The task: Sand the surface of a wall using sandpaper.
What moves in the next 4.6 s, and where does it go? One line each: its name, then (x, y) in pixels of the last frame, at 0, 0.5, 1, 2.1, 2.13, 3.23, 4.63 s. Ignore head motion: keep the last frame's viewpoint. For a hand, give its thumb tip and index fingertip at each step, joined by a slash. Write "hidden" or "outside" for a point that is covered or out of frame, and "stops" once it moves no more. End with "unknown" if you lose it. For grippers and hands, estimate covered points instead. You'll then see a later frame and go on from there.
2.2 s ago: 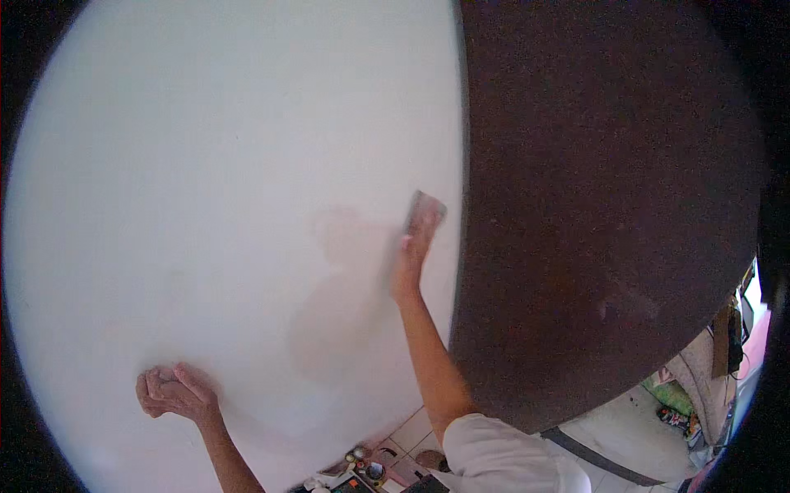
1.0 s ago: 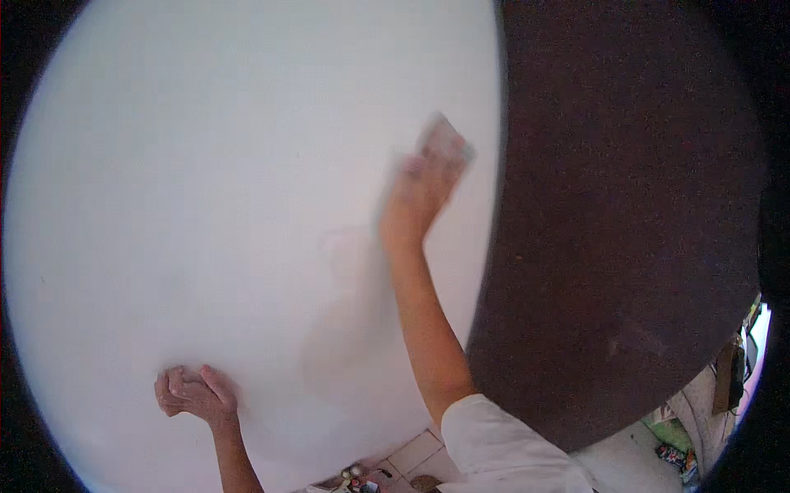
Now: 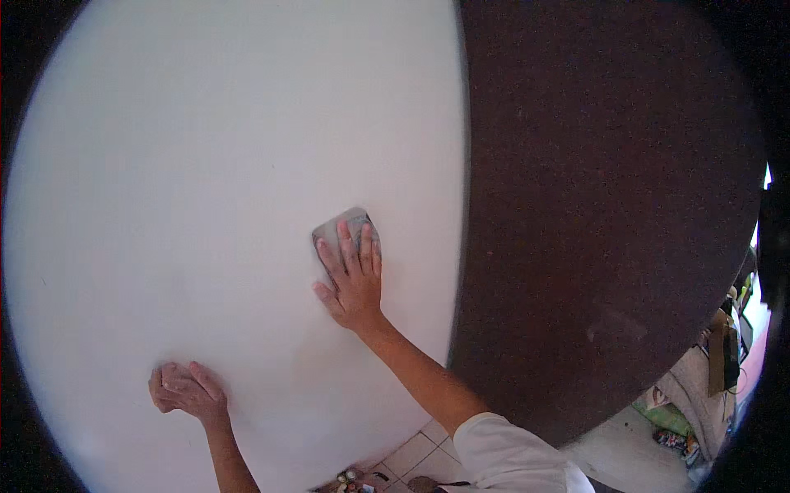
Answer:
gray folded sandpaper: (346, 239) (365, 277) (325, 341) (377, 352) (360, 358) (376, 273) (290, 342)
left hand: (189, 363)/(168, 364) (182, 357)/(161, 356) (170, 362)/(148, 361) (181, 367)/(164, 370) (178, 368)/(161, 372) (207, 381)/(189, 380) (202, 369)/(185, 368)
right hand: (314, 279)/(320, 236) (335, 313)/(344, 277) (299, 364)/(299, 336) (346, 361)/(384, 341) (322, 372)/(361, 347) (338, 295)/(373, 264) (284, 372)/(267, 350)

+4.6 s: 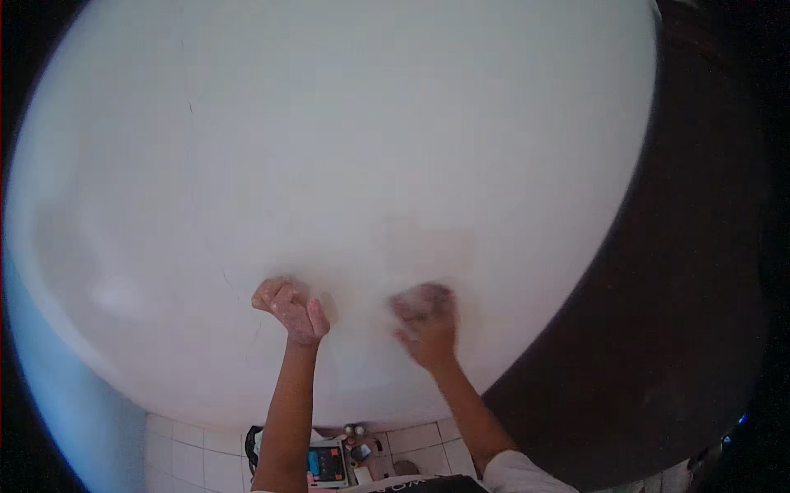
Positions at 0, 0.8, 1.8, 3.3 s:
gray folded sandpaper: (422, 304) (563, 199) (445, 311) (496, 325)
left hand: (317, 296)/(296, 287) (365, 282)/(342, 273) (318, 278)/(299, 272) (239, 265)/(249, 280)
right hand: (396, 332)/(394, 303) (538, 201)/(562, 184) (412, 330)/(426, 300) (480, 332)/(506, 323)

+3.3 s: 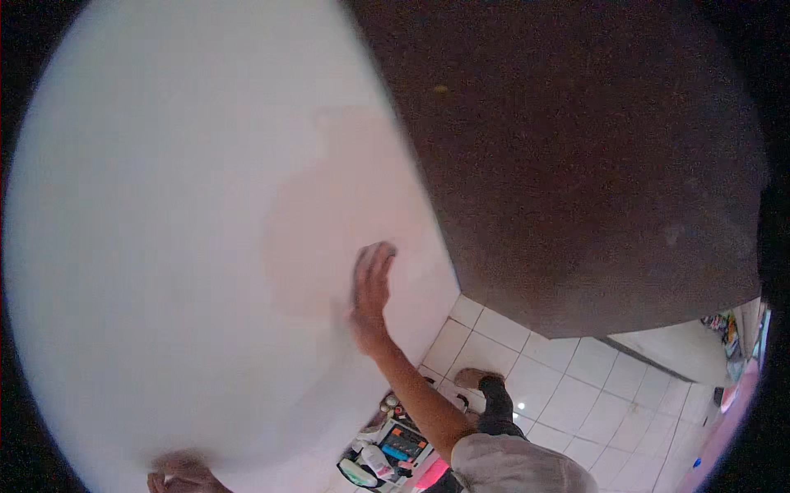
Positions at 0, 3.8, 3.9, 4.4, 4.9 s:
gray folded sandpaper: (373, 266) (420, 288) (458, 290) (428, 292) (232, 138)
left hand: (152, 481)/(163, 486) (143, 397)/(144, 382) (153, 388)/(155, 373) (147, 429)/(146, 407) (232, 434)/(217, 432)
right hand: (359, 299)/(385, 249) (412, 297)/(424, 280) (464, 293)/(454, 284) (423, 300)/(434, 285) (206, 209)/(225, 110)

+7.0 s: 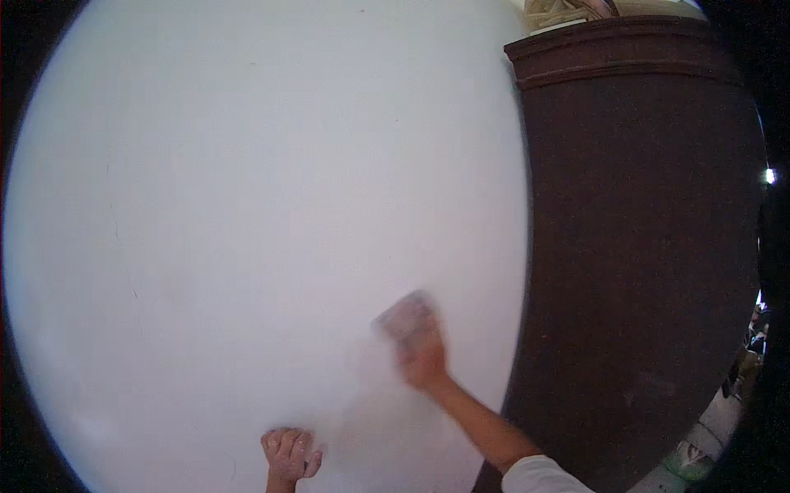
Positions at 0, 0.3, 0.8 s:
gray folded sandpaper: (407, 318) (491, 146) (350, 368)
left hand: (320, 449)/(305, 436) (315, 476)/(299, 463) outside
right hand: (402, 342)/(381, 319) (461, 159)/(481, 121) (357, 394)/(303, 375)

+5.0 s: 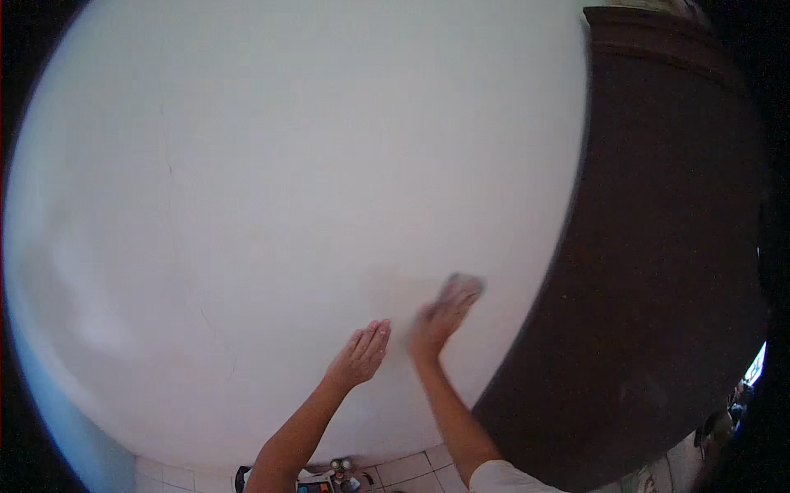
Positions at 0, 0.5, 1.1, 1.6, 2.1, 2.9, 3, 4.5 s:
gray folded sandpaper: (458, 295) (465, 305) (385, 341) (445, 293) (470, 340) (411, 298) (411, 285) outside
left hand: (380, 353)/(384, 328) (318, 367)/(321, 352) (250, 366)/(245, 354) (321, 371)/(315, 359) (294, 376)/(276, 359) (203, 362)/(178, 337) (202, 362)/(177, 338) (347, 367)/(320, 338)
right hand: (433, 296)/(462, 271) (440, 303)/(471, 293) (367, 336)/(393, 333) (402, 300)/(440, 284) (445, 349)/(461, 329) (382, 320)/(379, 294) (382, 300)/(386, 267) outside

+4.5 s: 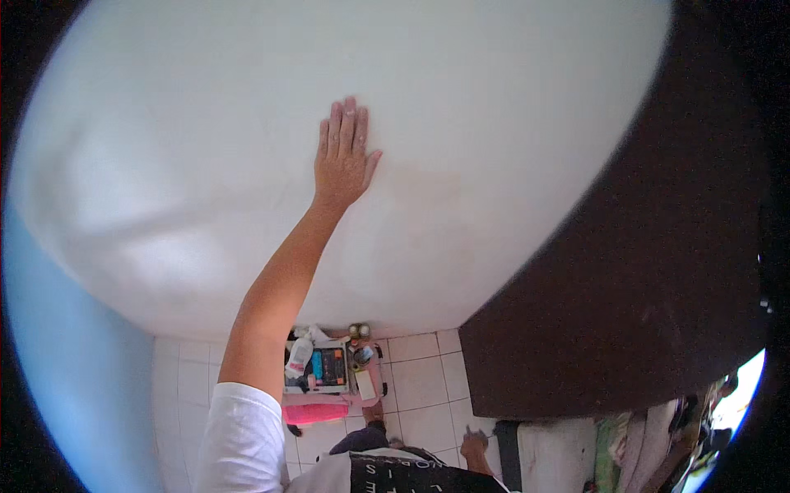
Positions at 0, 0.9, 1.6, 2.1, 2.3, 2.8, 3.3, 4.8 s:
gray folded sandpaper: (476, 439) (509, 358) (563, 285) (544, 355) (531, 330) (468, 339) (289, 424) (80, 365)
left hand: (381, 151)/(360, 107) (563, 90)/(596, 76) (483, 173)/(490, 126) (412, 305)/(399, 277) (455, 243)/(469, 182) (296, 217)/(258, 180) (274, 469)/(267, 461) (147, 480)/(152, 478)
right hand: (464, 432)/(465, 428) (504, 363)/(506, 349) (558, 303)/(556, 273) (534, 380)/(537, 340) (529, 352)/(529, 318) (482, 354)/(471, 319) (301, 421)/(285, 413) (80, 366)/(82, 365)

